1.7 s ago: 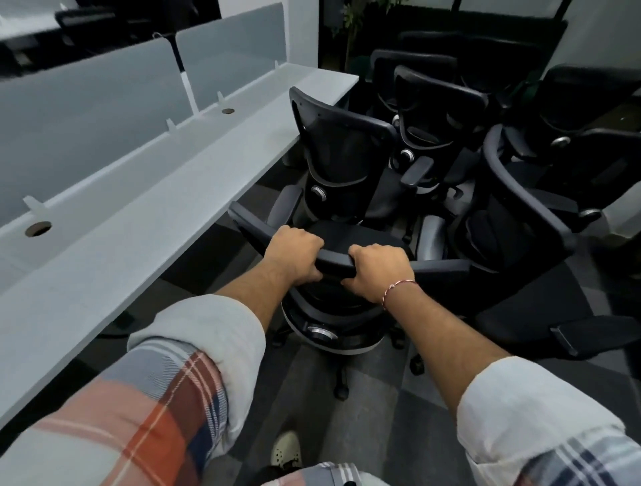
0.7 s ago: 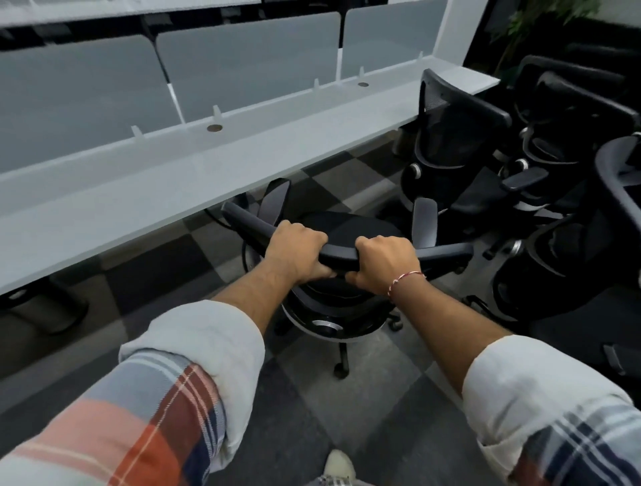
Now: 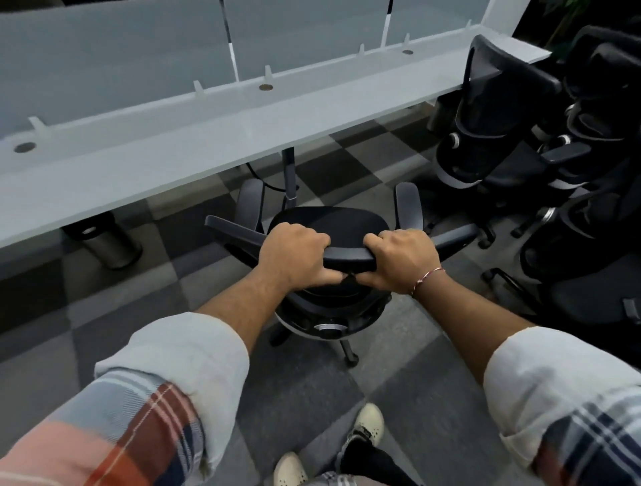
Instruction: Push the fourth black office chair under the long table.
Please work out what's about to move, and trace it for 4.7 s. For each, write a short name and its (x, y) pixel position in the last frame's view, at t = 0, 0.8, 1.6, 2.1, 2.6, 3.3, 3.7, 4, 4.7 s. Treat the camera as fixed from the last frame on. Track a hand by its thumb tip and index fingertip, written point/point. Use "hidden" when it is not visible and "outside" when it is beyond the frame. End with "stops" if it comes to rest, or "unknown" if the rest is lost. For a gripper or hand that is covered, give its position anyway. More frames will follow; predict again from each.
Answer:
black mesh-back office chair: (330, 273) (312, 423) outside outside outside hidden hidden hidden hidden
left hand: (345, 272)/(314, 258) (317, 423)/(261, 433) outside outside outside unknown
right hand: (357, 273)/(377, 252) (321, 407)/(337, 372) outside outside outside unknown

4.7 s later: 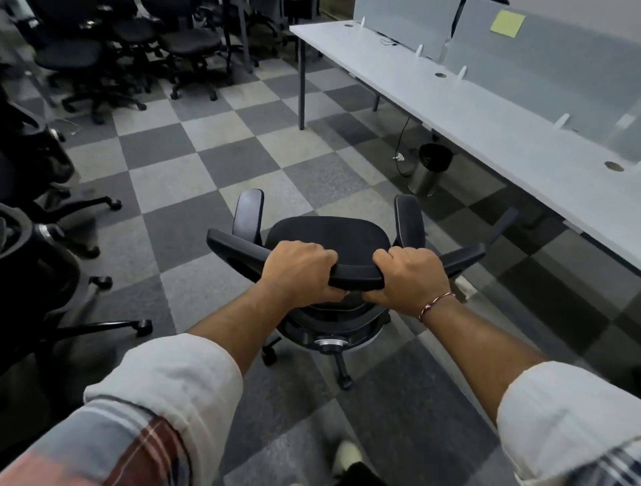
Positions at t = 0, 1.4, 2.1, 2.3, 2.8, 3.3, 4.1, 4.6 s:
black mesh-back office chair: (329, 286) (258, 83) (257, 43) (258, 35) (247, 22) (235, 22) (215, 27) (193, 24)
left hand: (346, 284)/(323, 269) (259, 80)/(247, 71) (255, 41)/(245, 35) (257, 33)/(247, 27) (237, 19)/(229, 11) (231, 20)/(224, 13) (213, 28)/(208, 22) (191, 23)/(187, 17)
right hand: (364, 287)/(389, 269) (270, 86)/(281, 75) (263, 45)/(273, 36) (263, 37)/(272, 29) (242, 28)/(249, 17) (237, 28)/(242, 18) (218, 30)/(230, 26) (200, 28)/(209, 23)

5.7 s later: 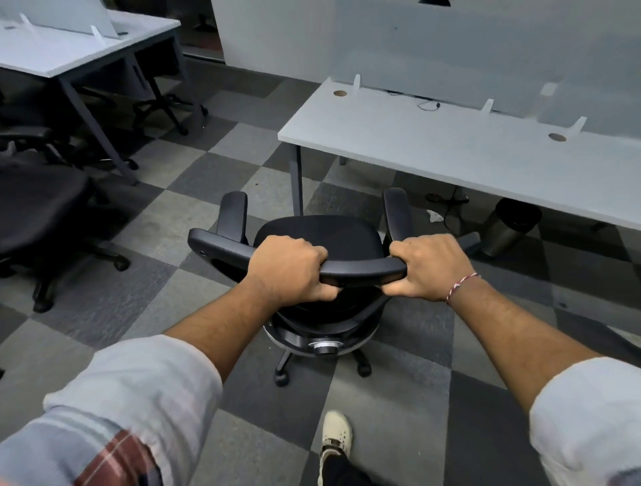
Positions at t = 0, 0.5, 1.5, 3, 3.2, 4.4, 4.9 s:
black mesh-back office chair: (322, 286) (307, 254) (323, 295) (367, 241) (367, 244) (367, 220) (373, 212)
left hand: (339, 283)/(308, 267) (297, 221)/(270, 208) (275, 300)/(252, 276) (352, 185)/(337, 164) (352, 195)/(334, 174) (377, 156)/(363, 140) (389, 140)/(374, 126)
right hand: (382, 286)/(403, 265) (331, 226)/(350, 207) (311, 322)/(344, 305) (380, 199)/(400, 187) (378, 209)/(398, 198) (406, 163)/(424, 152) (413, 146)/(433, 134)

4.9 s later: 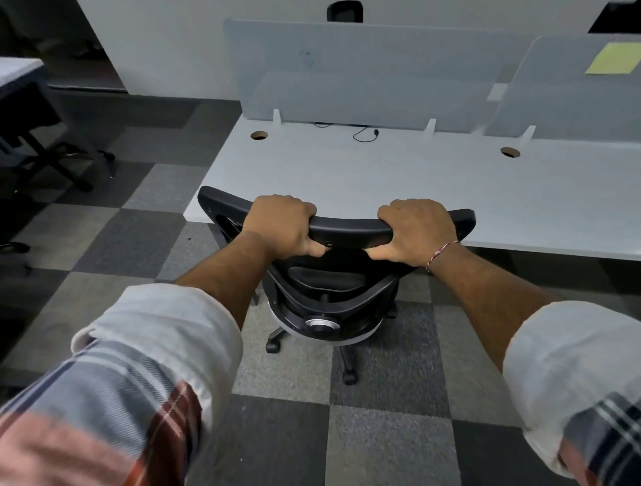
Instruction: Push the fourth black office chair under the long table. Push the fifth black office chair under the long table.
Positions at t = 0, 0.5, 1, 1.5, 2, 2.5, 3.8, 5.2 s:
left hand: (328, 245)/(301, 226) (327, 274)/(299, 237) (330, 316)/(311, 257) (370, 400)/(378, 346) outside/(535, 452) outside outside unknown
right hand: (364, 249)/(387, 230) (362, 275)/(388, 247) (355, 313)/(393, 261) (403, 405)/(450, 364) outside outside outside unknown

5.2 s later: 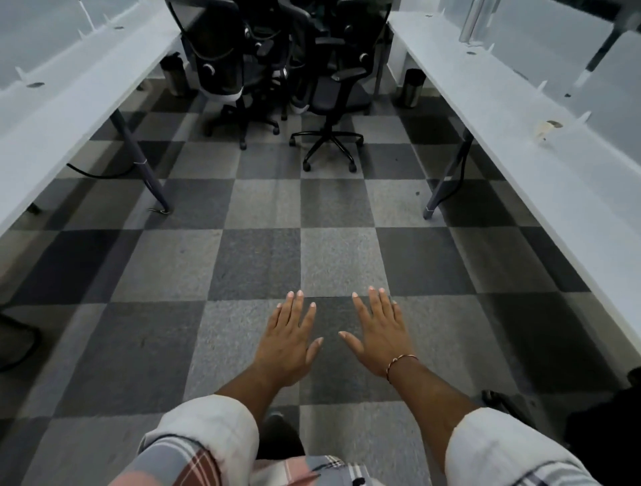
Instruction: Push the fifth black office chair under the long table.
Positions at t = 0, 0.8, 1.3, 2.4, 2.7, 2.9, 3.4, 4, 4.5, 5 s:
black mesh-back office chair: (325, 85) (325, 85) (325, 85) (325, 85) (325, 85) (319, 86) (324, 98) (325, 101) (325, 109) (329, 116)
left hand: (320, 338)/(308, 309) (315, 165)/(308, 155) (328, 111)/(320, 107) (305, 43)/(301, 27) (295, 17)/(289, 5) (289, 14)/outside (280, 12)/(285, 3) (291, 17)/(291, 9) (299, 27)/(297, 19) (295, 29)/(294, 23)
right hand: (343, 329)/(357, 293) (328, 159)/(340, 145) (337, 106)/(344, 100) (309, 38)/(308, 23) (297, 11)/outside (289, 4)/outside (286, 10)/(289, 8) (297, 19)/(304, 17) (303, 26)/(314, 22) (299, 31)/(310, 28)

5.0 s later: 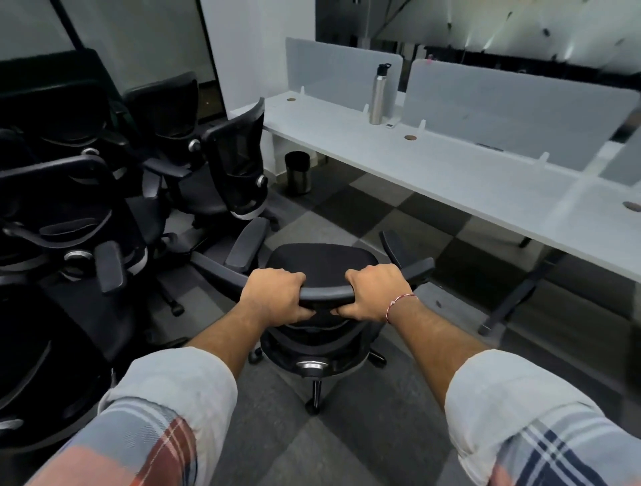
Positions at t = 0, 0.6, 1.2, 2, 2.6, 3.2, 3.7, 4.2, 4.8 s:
black mesh-back office chair: (316, 311) (362, 346) (432, 395) (533, 447) outside outside outside outside outside
left hand: (316, 306)/(295, 291) (357, 368)/(339, 344) (454, 458)/(437, 414) (617, 482)/(593, 423) outside outside outside outside outside
right hand: (333, 308)/(358, 289) (378, 381)/(415, 365) outside outside outside outside outside outside outside

